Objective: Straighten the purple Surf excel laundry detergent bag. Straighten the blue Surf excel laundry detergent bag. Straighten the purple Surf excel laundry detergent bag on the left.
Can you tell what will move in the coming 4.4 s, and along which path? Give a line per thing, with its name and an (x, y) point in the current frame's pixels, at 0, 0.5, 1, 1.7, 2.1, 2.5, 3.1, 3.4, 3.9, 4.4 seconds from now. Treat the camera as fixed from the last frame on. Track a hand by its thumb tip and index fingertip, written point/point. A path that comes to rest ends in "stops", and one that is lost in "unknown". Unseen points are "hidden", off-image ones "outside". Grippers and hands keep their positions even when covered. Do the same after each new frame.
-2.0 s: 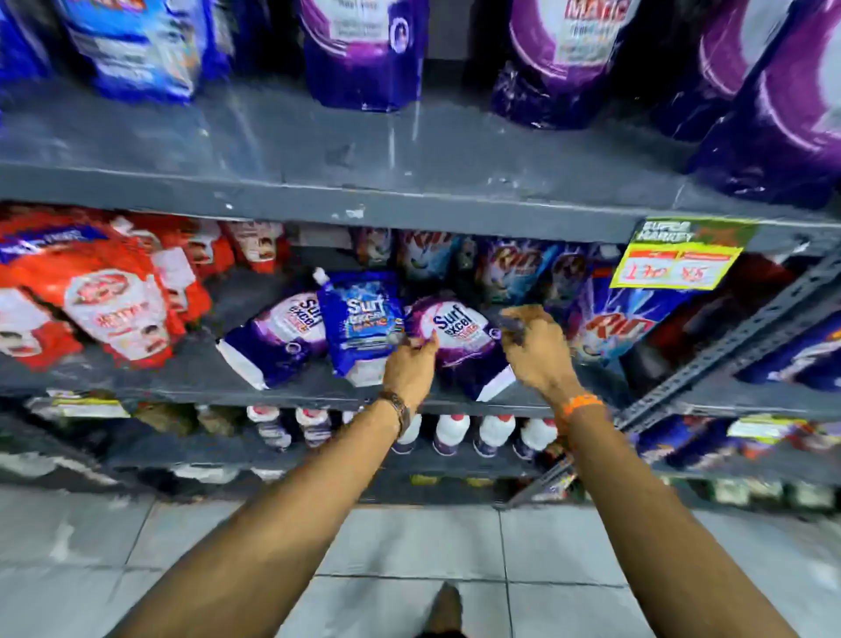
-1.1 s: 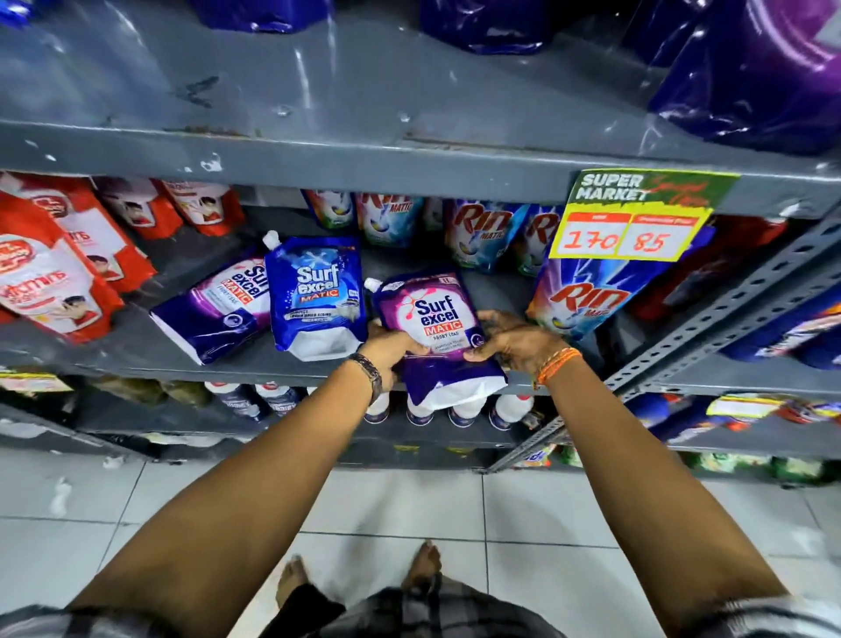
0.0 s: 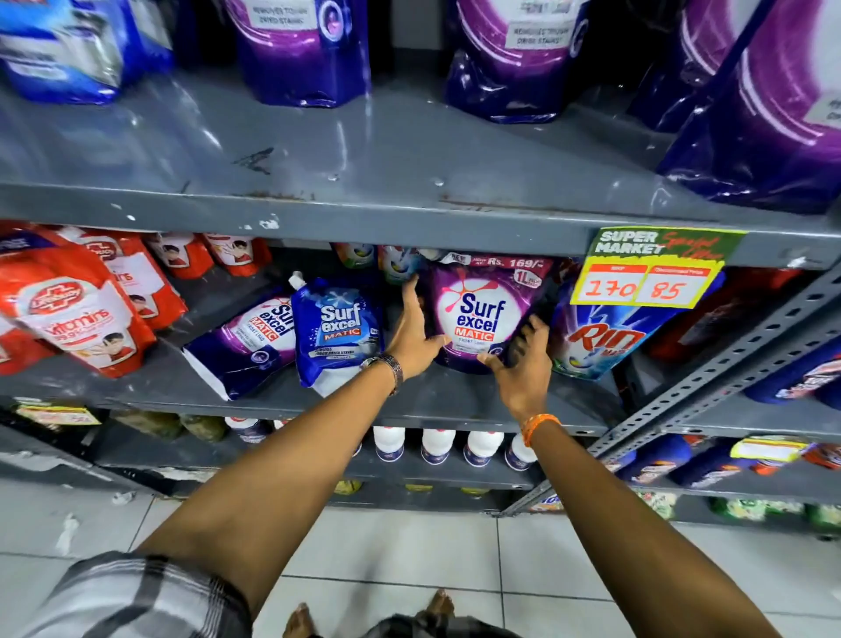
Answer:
blue Surf excel detergent pouch: (336, 332) (336, 332) (337, 347) (346, 301) (353, 307) stops
purple Surf excel detergent pouch: (250, 343) (250, 343) (250, 343) (250, 343) (250, 343) (250, 343) (236, 346) (218, 315) (204, 283) (198, 284)
left hand: (448, 344)/(420, 277) (304, 345)/(289, 362) (331, 382)/(323, 355) (337, 355)/(316, 300) (340, 358)/(313, 306) (231, 313)/(218, 310) (202, 357)/(210, 332) (197, 346)/(189, 307) (198, 317)/(172, 280) (196, 328)/(167, 289)
right hand: (481, 357)/(527, 317) (372, 349)/(388, 343) (353, 344)/(355, 338) (367, 306)/(404, 271) (375, 323)/(408, 287) (331, 370)/(352, 353) (249, 352)/(271, 339) (243, 331)/(268, 303) (237, 296)/(261, 267) (242, 318)/(274, 277)

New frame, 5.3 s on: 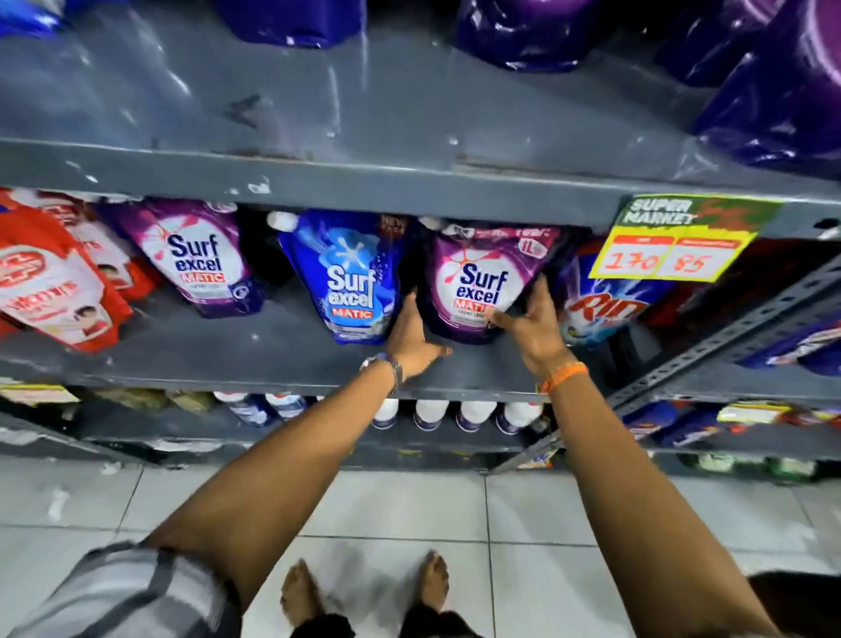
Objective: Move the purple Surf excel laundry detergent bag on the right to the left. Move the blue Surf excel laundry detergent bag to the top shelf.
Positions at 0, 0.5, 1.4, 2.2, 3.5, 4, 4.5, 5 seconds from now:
purple Surf excel detergent pouch: (482, 281) (481, 314) (140, 311) (104, 312) stops
blue Surf excel detergent pouch: (348, 276) (348, 276) (348, 276) (348, 276) (36, 293) outside outside outside
left hand: (459, 351)/(419, 288) (459, 366)/(416, 307) (187, 363)/(155, 313) (305, 400)/(276, 338) (110, 443)/(37, 297) outside outside outside
right hand: (489, 322)/(518, 275) (480, 345)/(500, 311) (194, 334)/(215, 290) (380, 311)/(406, 279) (87, 265)/(51, 233) outside outside (17, 223)/(14, 204)

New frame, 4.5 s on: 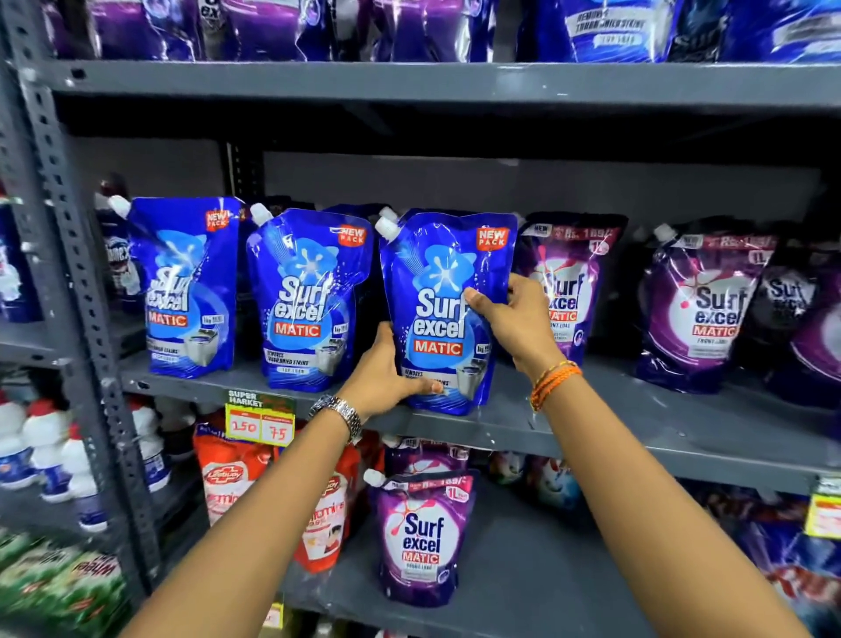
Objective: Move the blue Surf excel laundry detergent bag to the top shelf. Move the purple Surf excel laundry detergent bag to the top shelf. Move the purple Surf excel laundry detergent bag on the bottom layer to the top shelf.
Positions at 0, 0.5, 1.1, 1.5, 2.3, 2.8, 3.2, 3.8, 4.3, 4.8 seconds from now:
purple Surf excel detergent pouch: (422, 537) (422, 537) (422, 534) (448, 577) (610, 316) (598, 321) stops
purple Surf excel detergent pouch: (426, 458) (426, 458) (426, 458) (426, 458) (426, 458) (426, 458) (426, 458) (426, 494) (442, 531) (600, 599)
left hand: (438, 387)/(408, 333) (397, 507)/(362, 467) (426, 585)/(382, 526) outside/(409, 553) (605, 400)/(544, 336) (587, 389)/(540, 338) (494, 465)/(498, 424) (433, 544)/(403, 498) (445, 586)/(409, 537) outside/(555, 600)
right hand: (463, 293)/(475, 288) (517, 465)/(528, 457) (461, 515)/(459, 517) (502, 544)/(494, 541) (681, 257)/(672, 289) (657, 269)/(660, 301) (722, 368)/(726, 351) (460, 484)/(465, 463) (481, 527)/(484, 528) (670, 580)/(665, 585)

